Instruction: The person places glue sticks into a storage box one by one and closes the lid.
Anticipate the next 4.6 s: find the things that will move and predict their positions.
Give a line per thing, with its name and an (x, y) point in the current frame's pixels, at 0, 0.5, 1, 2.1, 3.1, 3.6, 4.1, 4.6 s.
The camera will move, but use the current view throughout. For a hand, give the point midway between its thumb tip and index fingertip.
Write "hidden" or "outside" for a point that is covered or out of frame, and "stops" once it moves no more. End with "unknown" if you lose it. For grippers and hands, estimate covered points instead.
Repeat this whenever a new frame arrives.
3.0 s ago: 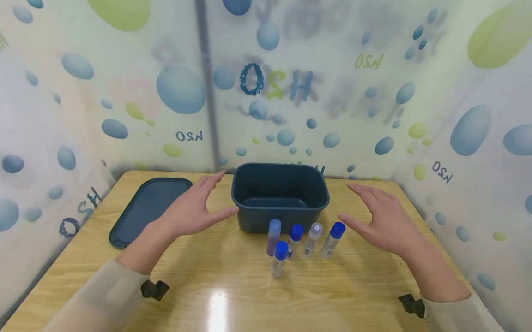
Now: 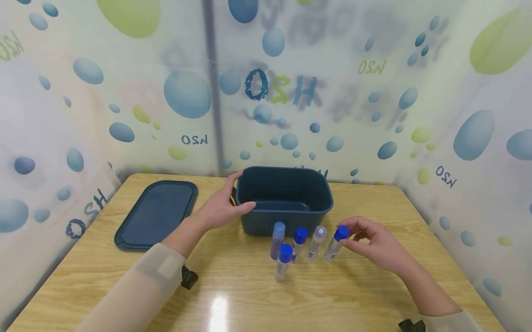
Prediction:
blue-capped glue stick: (337, 243) (341, 242) (353, 223) (317, 174) (286, 184) (278, 185) (274, 188) (271, 190)
right hand: (336, 235) (341, 231) (352, 210) (316, 159) (283, 172) (275, 174) (272, 177) (269, 179)

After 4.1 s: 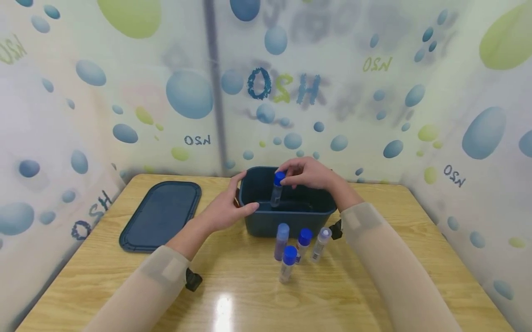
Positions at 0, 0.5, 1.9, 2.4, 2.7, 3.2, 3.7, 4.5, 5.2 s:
blue-capped glue stick: (278, 189) (274, 191) (267, 193) stops
right hand: (275, 178) (272, 179) (265, 181) (264, 180) (265, 179) (267, 173) (284, 168) (319, 200) (333, 228)

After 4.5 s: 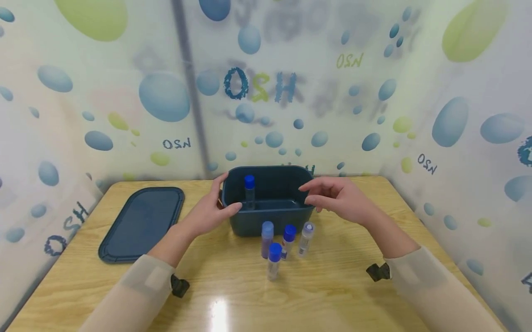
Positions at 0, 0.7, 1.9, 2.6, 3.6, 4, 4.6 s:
clear glue stick with whitish top: (306, 238) (306, 238) (306, 241) (318, 238) (307, 196) (299, 179) (284, 176)
right hand: (300, 196) (315, 223) (305, 234) (317, 227) (307, 180) (298, 161) (281, 160)

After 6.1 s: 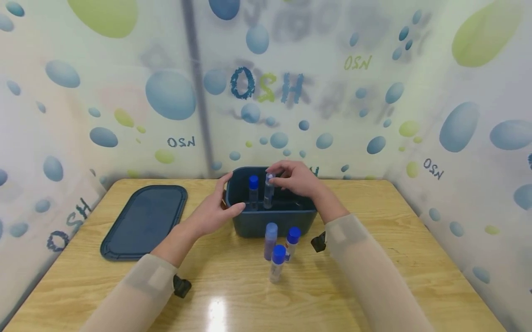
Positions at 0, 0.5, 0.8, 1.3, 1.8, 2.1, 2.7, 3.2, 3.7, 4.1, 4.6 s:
right hand: (264, 176) (264, 181) (264, 181) (263, 181) (265, 181) (264, 180) (265, 175) (270, 162) (286, 173) (302, 199) (310, 226)

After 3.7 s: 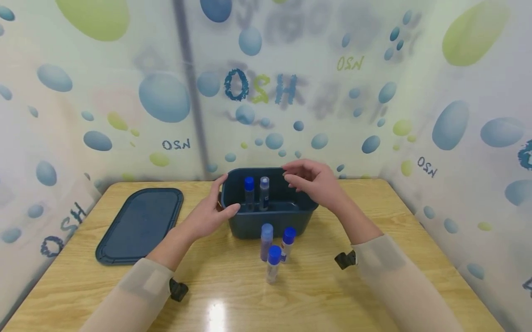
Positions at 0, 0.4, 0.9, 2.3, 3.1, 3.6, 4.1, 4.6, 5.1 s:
blue-capped glue stick with printed label: (287, 244) (287, 244) (287, 244) (287, 244) (298, 243) (308, 228) (308, 196) (298, 180) (286, 179)
right hand: (281, 173) (296, 199) (305, 226) (283, 235) (296, 231) (308, 214) (309, 180) (297, 161) (282, 165)

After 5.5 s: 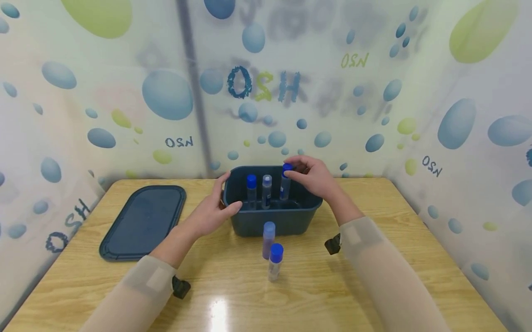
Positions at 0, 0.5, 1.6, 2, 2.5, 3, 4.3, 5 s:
right hand: (280, 168) (279, 174) (277, 179) (277, 179) (278, 178) (278, 177) (282, 169) (289, 196)

